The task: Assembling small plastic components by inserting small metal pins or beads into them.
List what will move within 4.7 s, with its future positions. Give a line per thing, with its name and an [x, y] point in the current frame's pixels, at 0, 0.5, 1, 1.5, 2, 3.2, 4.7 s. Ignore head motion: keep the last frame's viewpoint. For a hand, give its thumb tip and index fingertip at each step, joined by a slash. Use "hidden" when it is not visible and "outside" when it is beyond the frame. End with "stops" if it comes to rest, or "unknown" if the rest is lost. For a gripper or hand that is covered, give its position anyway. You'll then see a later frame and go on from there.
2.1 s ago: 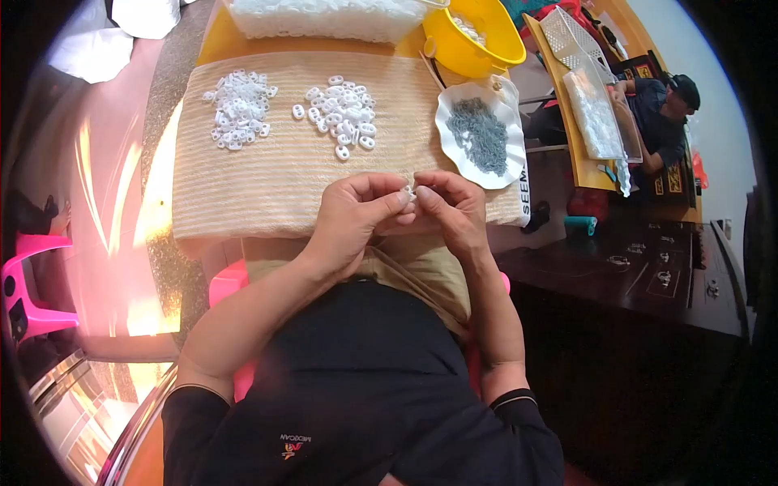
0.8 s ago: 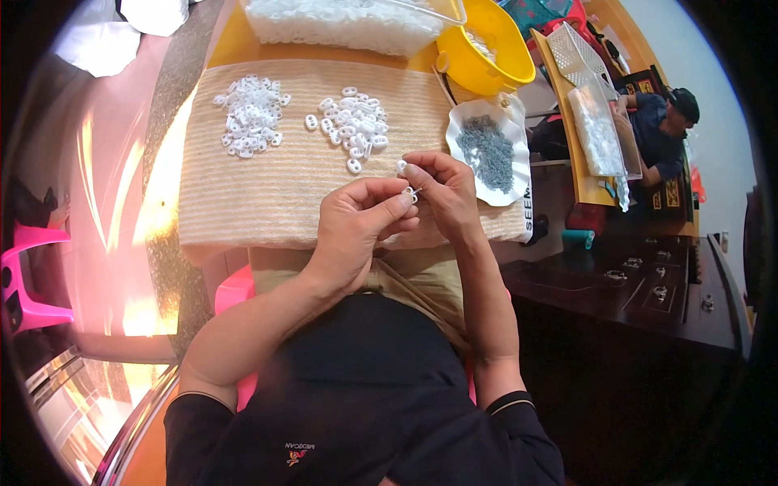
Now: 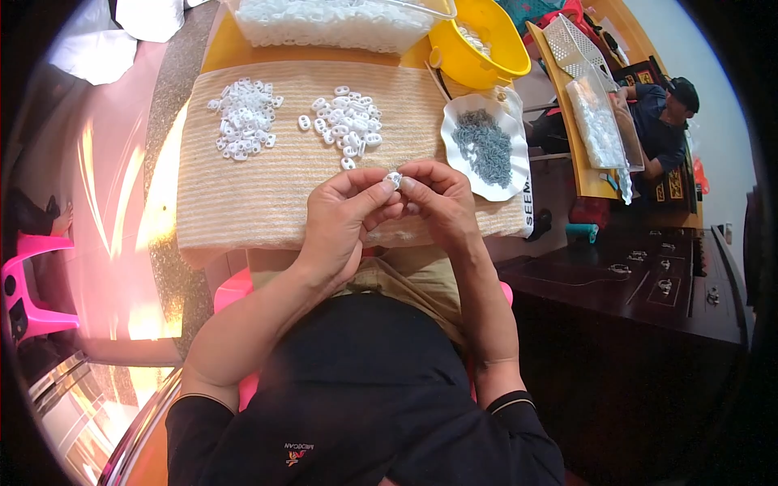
small white plastic plunger insert: [390, 182] [393, 187] [394, 188] [396, 193] hidden [400, 199] [414, 198]
white oval two-hole cord lock shell: [396, 179] [401, 186] [410, 184] [411, 182] [409, 186] [406, 192] [421, 196]
right hand: [409, 182]/[401, 171] [409, 195]/[398, 175] [416, 192]/[404, 174] [416, 192]/[407, 174] [415, 195]/[405, 178] [411, 203]/[401, 184] [417, 207]/[415, 194]

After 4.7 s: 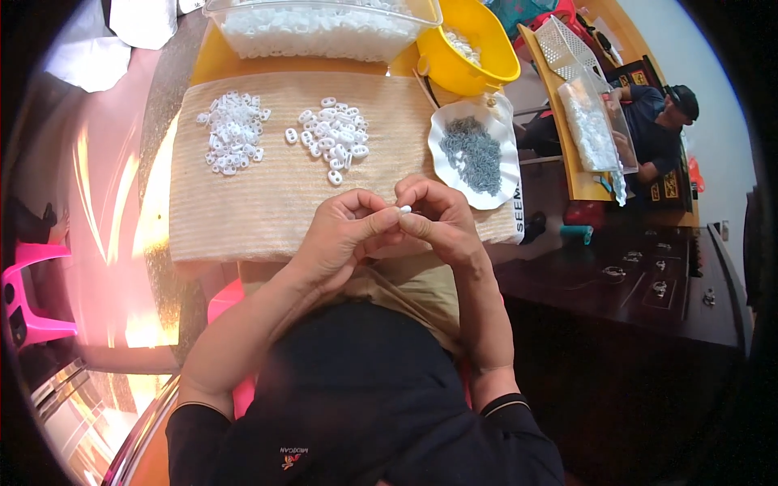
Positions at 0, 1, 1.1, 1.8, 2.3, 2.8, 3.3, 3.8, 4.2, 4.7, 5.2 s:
small white plastic plunger insert: hidden hidden hidden hidden hidden hidden hidden hidden [368, 163] [381, 187] [384, 196]
left hand: [390, 211]/[388, 209] [391, 210]/[391, 211] [390, 208]/[389, 210] [386, 208]/[385, 207] [387, 209]/[386, 208] [389, 209]/[388, 208] [390, 210]/[388, 209] [390, 211]/[389, 210] [381, 199]/[383, 200] stops
right hand: [403, 219]/[401, 206] [377, 164]/[373, 150] [371, 166]/[365, 150] [358, 172]/[359, 161] [367, 168]/[366, 157] [380, 140]/[372, 124] [373, 140]/[369, 129] [367, 141]/[366, 134] [375, 170]/[373, 158] [387, 193]/[384, 179] [390, 209]/[385, 191]

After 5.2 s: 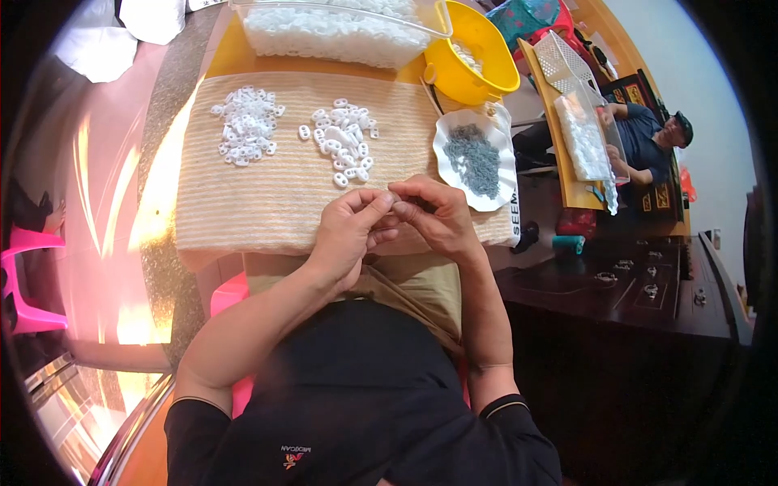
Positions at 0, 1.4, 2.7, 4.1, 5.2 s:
small white plastic plunger insert: [391, 194] [404, 206] hidden hidden hidden
left hand: [386, 195]/[391, 201] [397, 203]/[403, 209] [402, 215]/[398, 207] unknown
right hand: [396, 207]/[392, 190] [406, 217]/[399, 200] [467, 195]/[474, 182] [458, 198]/[465, 185] [457, 202]/[460, 198]

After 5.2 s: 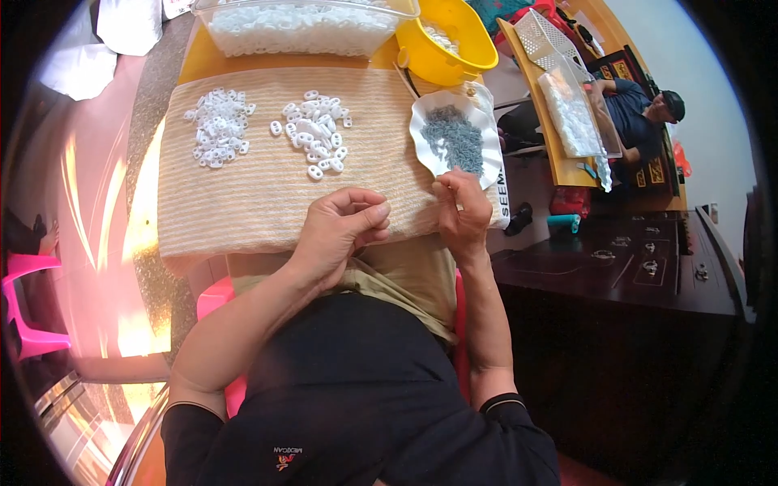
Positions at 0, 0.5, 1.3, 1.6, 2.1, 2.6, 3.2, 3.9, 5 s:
tiny metal spring: [438, 180] [401, 211] hidden hidden hidden hidden [397, 210] [398, 205] [392, 207]
left hand: [382, 207]/[381, 203] [394, 217]/[400, 211] [396, 214]/[398, 220] [394, 222]/[392, 217] [394, 219]/[390, 215] [390, 212]/[392, 215] [392, 212]/[396, 215] [386, 210]/[393, 207] [381, 210]/[386, 204]
right hand: [439, 186]/[441, 182] [405, 216]/[405, 212] [404, 217]/[402, 216] [408, 213]/[400, 220] [405, 217]/[398, 215] [452, 178]/[452, 176] [401, 219]/[396, 209] [407, 207]/[403, 204] [399, 213]/[395, 207]

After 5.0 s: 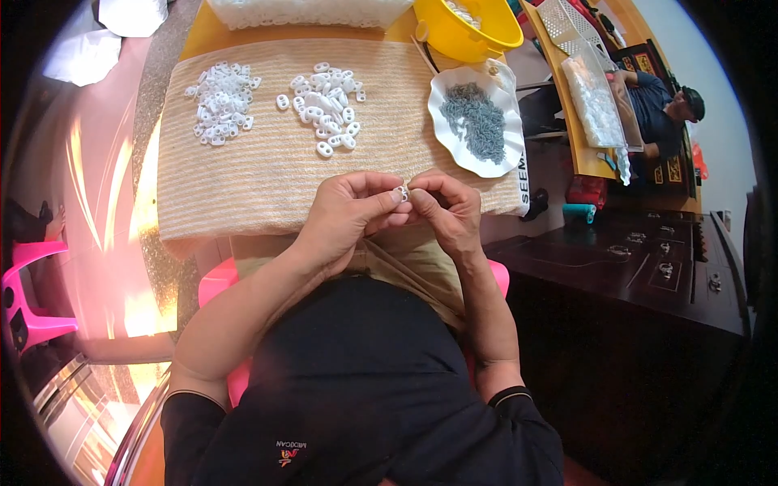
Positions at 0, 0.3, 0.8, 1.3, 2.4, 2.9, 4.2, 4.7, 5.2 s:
tiny metal spring: [407, 188] [407, 189] [406, 191] [408, 192] [406, 187] [408, 182] hidden [412, 184] [400, 173]
right hand: [415, 195]/[410, 189] [413, 195]/[409, 190] [412, 196]/[407, 196] [413, 195]/[406, 199] [411, 189]/[403, 197] [406, 167]/[403, 159] [348, 151]/[356, 143] [391, 162]/[397, 151] [408, 167]/[397, 155]

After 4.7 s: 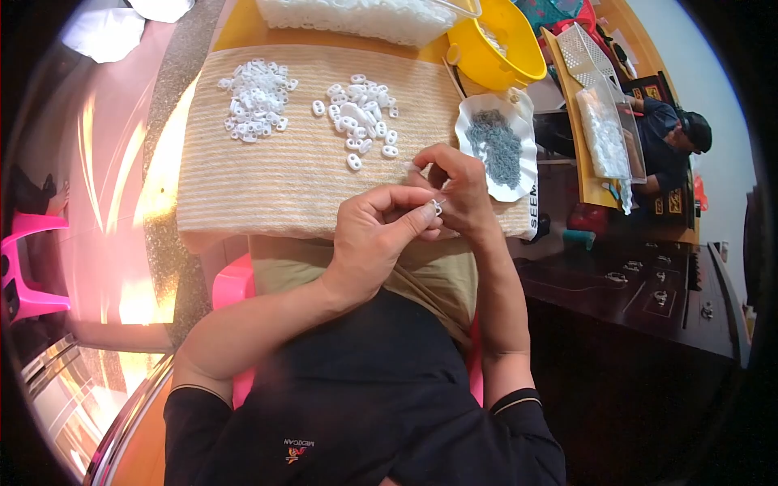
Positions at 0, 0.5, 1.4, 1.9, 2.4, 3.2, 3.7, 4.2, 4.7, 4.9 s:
small white plastic plunger insert: [435, 208] [422, 197] [419, 198] [418, 201] [418, 201] [418, 202] [419, 203] [420, 204] [424, 204] [427, 203]
tiny metal spring: [441, 203] [429, 191] [422, 194] [422, 195] [422, 196] [423, 197] hidden hidden hidden hidden
left hand: [428, 210]/[432, 197] [417, 196]/[419, 189] stops
right hand: [417, 179]/[424, 169] [432, 185]/[422, 172] [431, 198]/[423, 178] [432, 199]/[422, 179] [435, 199]/[424, 178] [435, 201]/[422, 180] [432, 206]/[419, 185] [432, 207]/[418, 188] [435, 207]/[420, 188] [438, 205]/[422, 186]

